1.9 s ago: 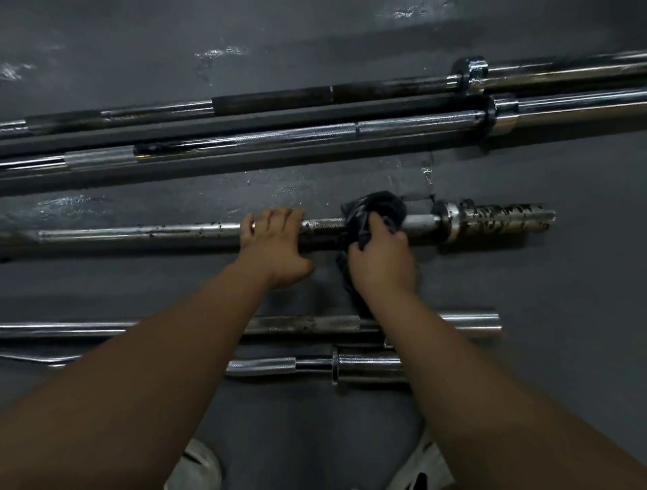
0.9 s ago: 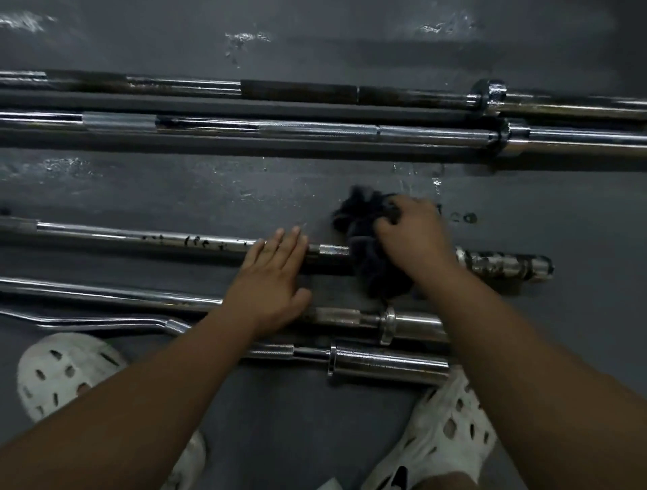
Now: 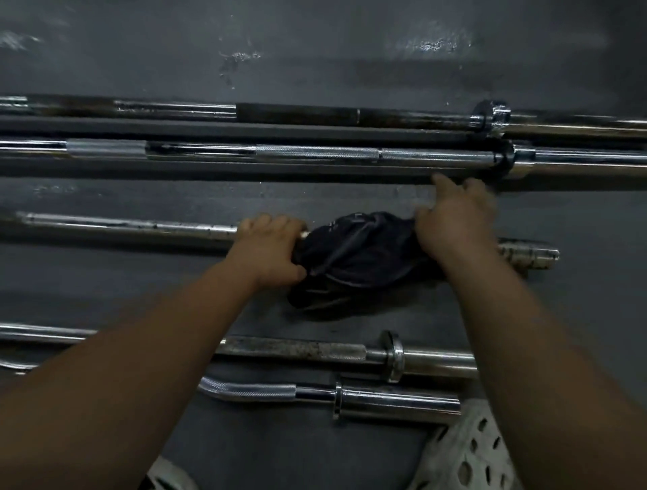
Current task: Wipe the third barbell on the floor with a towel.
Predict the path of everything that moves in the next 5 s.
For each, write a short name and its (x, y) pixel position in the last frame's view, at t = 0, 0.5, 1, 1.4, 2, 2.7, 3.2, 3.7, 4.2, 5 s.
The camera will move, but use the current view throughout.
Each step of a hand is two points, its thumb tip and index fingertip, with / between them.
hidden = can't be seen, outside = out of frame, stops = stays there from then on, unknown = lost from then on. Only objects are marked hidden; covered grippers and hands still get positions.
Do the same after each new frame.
dark navy towel: (356, 258) (371, 284) (352, 277) (380, 270) (357, 288) (386, 240) (376, 245) (352, 260) (370, 252) (363, 246)
short chrome barbell with black markings: (167, 228) (172, 257) (175, 253) (175, 231) (172, 236) (169, 232) (176, 231) (167, 235) (176, 240) (190, 235)
left hand: (304, 270)/(303, 229) (306, 311)/(304, 245) (300, 275)/(297, 251) (304, 252)/(299, 243) (304, 257)/(288, 241) (283, 279)/(295, 232) (293, 257)/(290, 245) (288, 256)/(277, 241) (290, 260)/(279, 248) (303, 265)/(294, 251)
right hand: (417, 206)/(431, 185) (381, 258)/(391, 253) (304, 284)/(308, 256) (336, 266)/(351, 236) (370, 281)/(382, 246) (352, 254)/(373, 228) (382, 262)/(392, 229) (388, 259)/(380, 227) (373, 278)/(386, 245) (373, 245)/(391, 238)

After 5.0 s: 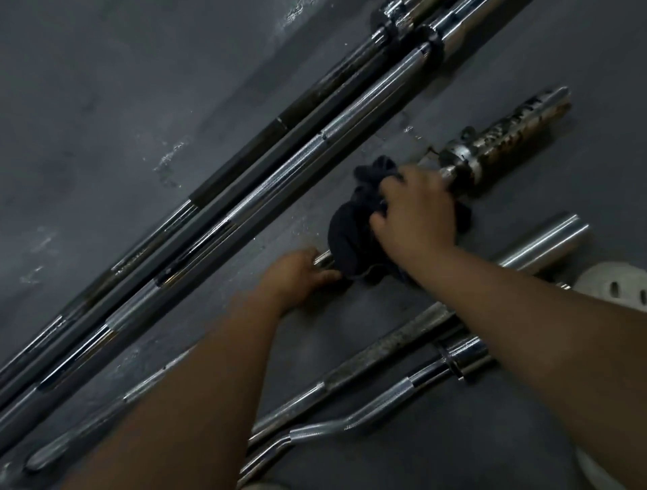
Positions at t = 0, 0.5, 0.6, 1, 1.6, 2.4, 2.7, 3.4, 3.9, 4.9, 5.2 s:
dark navy towel: (369, 222) (373, 223) (384, 225) (381, 234) (348, 239) (288, 273) (336, 263) (314, 265) (398, 208) (384, 214) (394, 245)
short chrome barbell with black markings: (233, 323) (234, 322) (235, 324) (232, 325) (222, 325) (213, 337) (216, 336) (219, 338) (221, 332) (222, 323) (224, 342)
left hand: (336, 276)/(320, 270) (334, 274)/(317, 267) (335, 273)/(315, 267) (342, 267)/(317, 268) (325, 252)/(322, 262) (273, 308)/(261, 301) (277, 314)/(267, 306) (279, 305)/(264, 292) (324, 288)/(318, 257) (342, 255)/(328, 253) (323, 277)/(313, 246)
right hand: (376, 215)/(387, 196) (351, 233)/(370, 219) (385, 194)/(410, 189) (383, 241)/(420, 222) (353, 244)/(349, 217) (278, 305)/(276, 271) (350, 251)/(358, 227) (325, 275)/(317, 261) (406, 224)/(400, 184) (392, 228)/(370, 207) (400, 238)/(378, 217)

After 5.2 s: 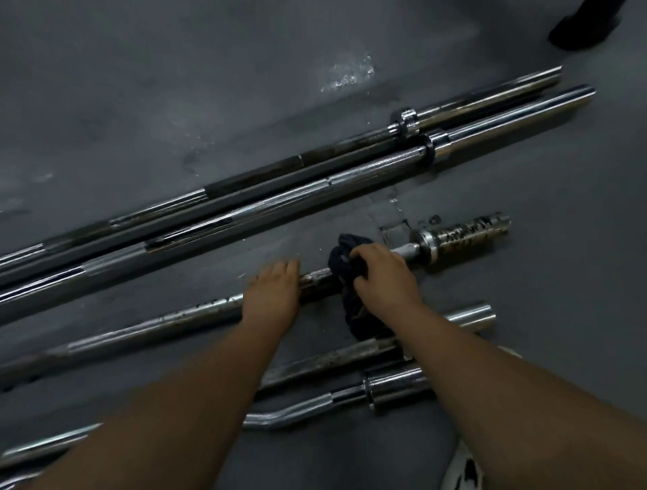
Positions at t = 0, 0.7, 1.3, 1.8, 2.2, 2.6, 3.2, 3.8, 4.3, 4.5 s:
dark navy towel: (356, 281) (354, 373) (299, 341) (283, 289) (267, 298) (273, 298) (243, 309) (239, 310) (265, 303) (234, 308)
short chrome barbell with black markings: (187, 315) (151, 401) (119, 377) (201, 306) (194, 305) (188, 310) (193, 310) (188, 317) (197, 312) (195, 315)
left hand: (292, 289)/(293, 262) (207, 408)/(201, 345) (136, 355)/(157, 301) (200, 327)/(195, 306) (207, 311)/(196, 303) (205, 322)/(193, 311) (212, 318)/(194, 313) (213, 327)/(195, 327) (201, 325)/(190, 311) (205, 330)/(201, 327)
right hand: (362, 278)/(351, 256) (376, 383)/(361, 329) (318, 340)/(312, 296) (283, 277)/(291, 251) (271, 288)/(273, 260) (286, 303)/(282, 267) (249, 316)/(237, 281) (241, 319)/(235, 291) (277, 313)/(266, 274) (236, 324)/(229, 295)

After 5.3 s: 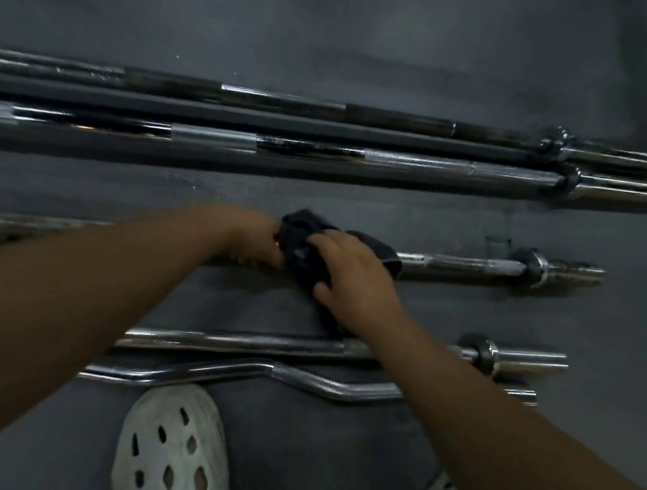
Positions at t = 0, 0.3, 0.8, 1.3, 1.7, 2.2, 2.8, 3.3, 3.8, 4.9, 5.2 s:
dark navy towel: (318, 258) (345, 259) (323, 262) (369, 273) (374, 271) (359, 275) (344, 266) (385, 266) (360, 266) (320, 254) (315, 259)
short chrome barbell with black markings: (268, 243) (266, 244) (266, 243) (267, 244) (278, 246) (279, 253) (278, 244) (280, 245) (279, 244) (281, 245) (283, 252)
left hand: (281, 263)/(267, 258) (281, 265)/(265, 257) (270, 259)/(257, 250) (286, 264)/(265, 245) (273, 257)/(262, 243) (271, 269)/(257, 258) (263, 251)/(260, 239) (274, 263)/(266, 244) (271, 271)/(261, 255) (273, 262)/(264, 252) (279, 260)/(264, 241)
right hand: (323, 289)/(317, 243) (338, 276)/(340, 248) (341, 288)/(329, 243) (392, 288)/(397, 246) (400, 286)/(405, 247) (366, 284)/(369, 253) (374, 285)/(370, 243) (389, 289)/(406, 245) (351, 276)/(357, 242) (311, 277)/(311, 228) (310, 287)/(308, 231)

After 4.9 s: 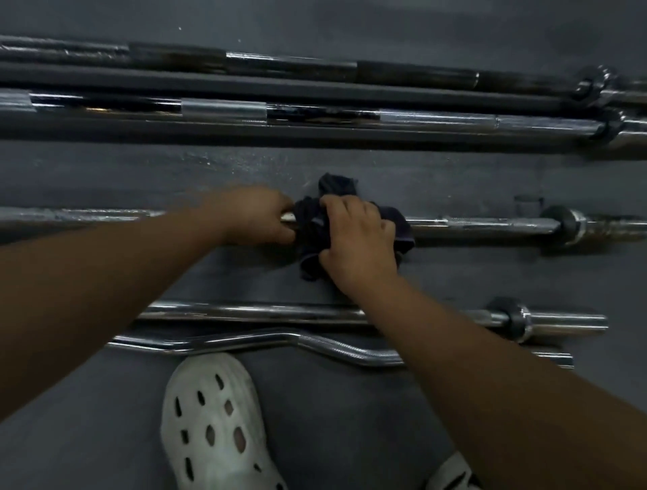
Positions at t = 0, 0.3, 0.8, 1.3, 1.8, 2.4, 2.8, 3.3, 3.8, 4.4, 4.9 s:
dark navy towel: (339, 224) (333, 229) (335, 236) (332, 227) (330, 226) (393, 235) (390, 237) (343, 230) (407, 235) (451, 239) (383, 236)
left hand: (291, 235)/(282, 226) (297, 233)/(282, 214) (295, 236)/(285, 217) (300, 236)/(286, 230) (305, 239)/(286, 228) (296, 231)/(278, 216) (290, 235)/(280, 215) (297, 240)/(276, 233) (299, 237)/(277, 234) (282, 238)/(277, 223) (299, 245)/(291, 233)
right hand: (330, 248)/(327, 198) (330, 258)/(325, 201) (341, 262)/(329, 206) (331, 265)/(331, 203) (330, 250)/(318, 199) (402, 246)/(415, 203) (397, 246)/(411, 205) (343, 252)/(337, 213) (407, 238)/(421, 202) (442, 262)/(456, 214) (359, 250)/(366, 214)

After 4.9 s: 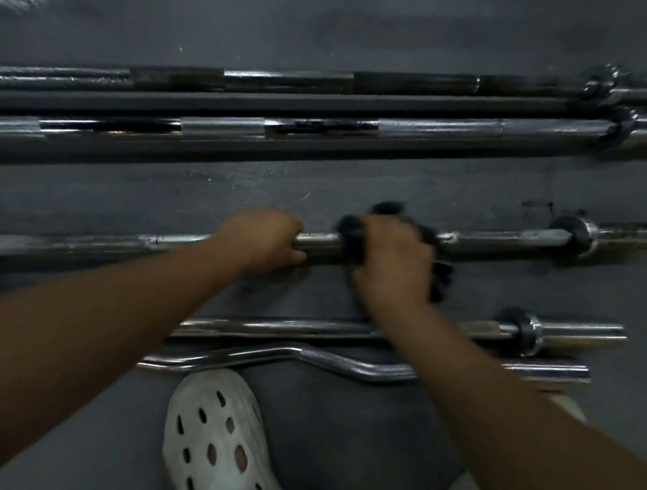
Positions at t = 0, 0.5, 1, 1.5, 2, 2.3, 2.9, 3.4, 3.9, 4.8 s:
dark navy towel: (384, 248) (323, 249) (397, 250) (382, 254) (351, 249) (346, 269) outside (205, 449) (263, 275) (253, 252)
short chrome barbell with black markings: (301, 241) (300, 249) (300, 243) (298, 249) (296, 244) (296, 254) (246, 415) (187, 390) (289, 261) (289, 246)
left hand: (300, 258)/(292, 246) (294, 263)/(288, 258) (289, 261)/(283, 244) (288, 267)/(279, 260) (308, 260)/(285, 253) (284, 278)/(281, 251) (118, 437)/(117, 318) outside (127, 279)/(127, 255) (153, 264)/(147, 247)
right hand: (361, 262)/(367, 226) (321, 294)/(308, 237) (390, 275)/(405, 223) (360, 271)/(375, 229) (343, 281)/(347, 227) (336, 299)/(341, 242) outside/(335, 446) (210, 486)/(222, 391) (228, 279)/(260, 238) (232, 268)/(245, 229)

